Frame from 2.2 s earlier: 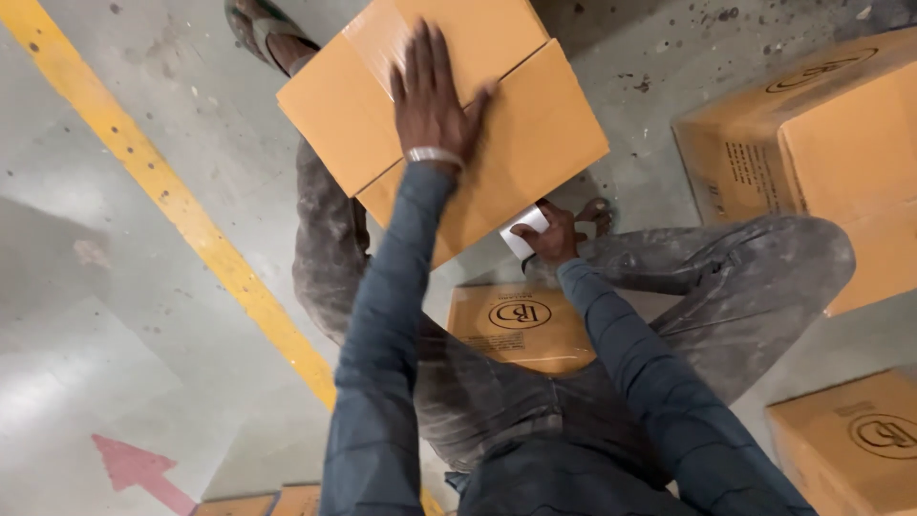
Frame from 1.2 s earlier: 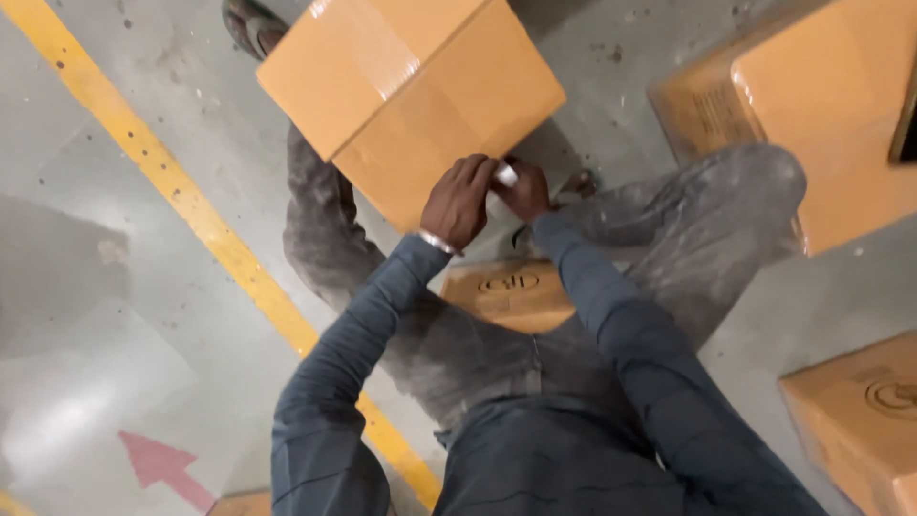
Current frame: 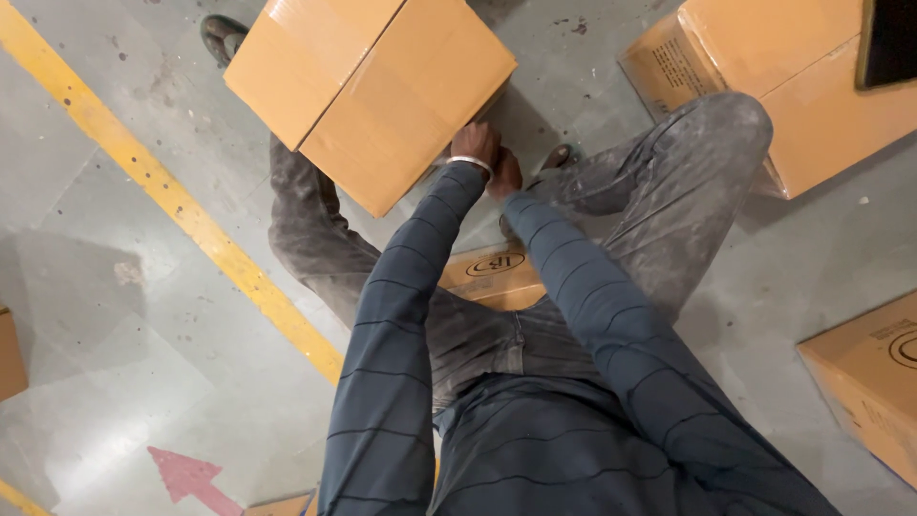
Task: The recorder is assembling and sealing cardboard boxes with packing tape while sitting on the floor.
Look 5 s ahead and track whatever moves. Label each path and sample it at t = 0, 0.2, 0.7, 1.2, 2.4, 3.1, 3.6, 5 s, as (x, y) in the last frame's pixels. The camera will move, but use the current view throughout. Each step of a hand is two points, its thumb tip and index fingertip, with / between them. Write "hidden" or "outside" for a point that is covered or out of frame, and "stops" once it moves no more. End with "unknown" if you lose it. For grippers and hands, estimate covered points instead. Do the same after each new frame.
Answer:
brown cardboard box: (370, 75) (370, 75) (391, 70) (371, 70) (416, 179) (416, 179) (428, 147) (483, 158)
roll of clear packing tape: (511, 171) (516, 174) (482, 163) outside (439, 209) (423, 167) (418, 157) (403, 173)
left hand: (491, 144)/(488, 145) (489, 141)/(488, 138) (436, 109)/(395, 64) (396, 126)/(336, 107) (421, 203)/(416, 169) (359, 118)/(375, 121) (379, 119)/(391, 125) (432, 129)/(407, 100)
right hand: (476, 163)/(476, 154) (503, 169)/(503, 163) (492, 153)/(501, 145) outside (441, 218)/(416, 185) (401, 172)/(400, 149) (390, 142)/(400, 136) (381, 161)/(377, 132)

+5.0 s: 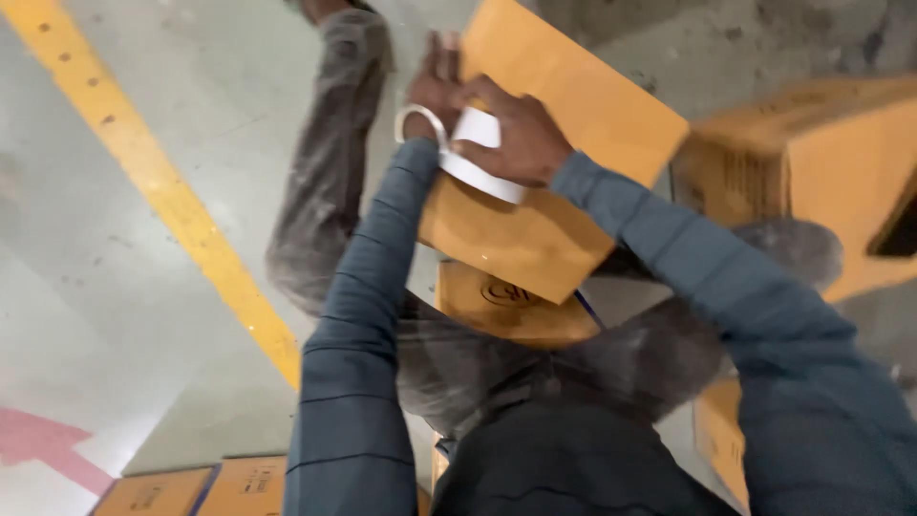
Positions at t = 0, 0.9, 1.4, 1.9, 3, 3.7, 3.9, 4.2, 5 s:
brown cardboard box: (552, 151) (515, 131) (518, 128) (502, 117) (469, 113) (503, 92) (488, 78) (464, 48) (464, 48)
roll of clear packing tape: (484, 155) (629, 226) (633, 214) (635, 211) (592, 193) hidden hidden hidden (541, 188)
left hand: (471, 76)/(453, 30) outside/(410, 43) outside/(415, 39) outside/(413, 33) outside (645, 161)/(626, 96) (622, 140)/(622, 84) (590, 184)/(603, 164) (556, 131)/(546, 133)
right hand: (463, 133)/(466, 94) (617, 225)/(634, 188) (623, 218)/(632, 181) (658, 175)/(641, 175) (622, 158)/(606, 163) (572, 155)/(599, 140) (564, 151)/(586, 133) (547, 141)/(564, 125) (538, 155)/(539, 138)

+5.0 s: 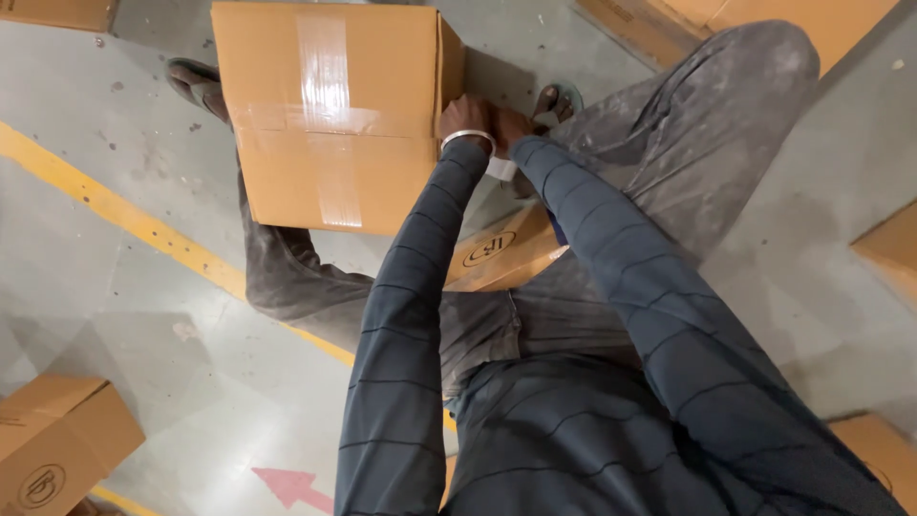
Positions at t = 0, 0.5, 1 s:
roll of clear packing tape: (503, 161) (497, 161) (511, 132)
right hand: (476, 136)/(473, 120) (479, 130)/(476, 121) (526, 114)/(524, 111)

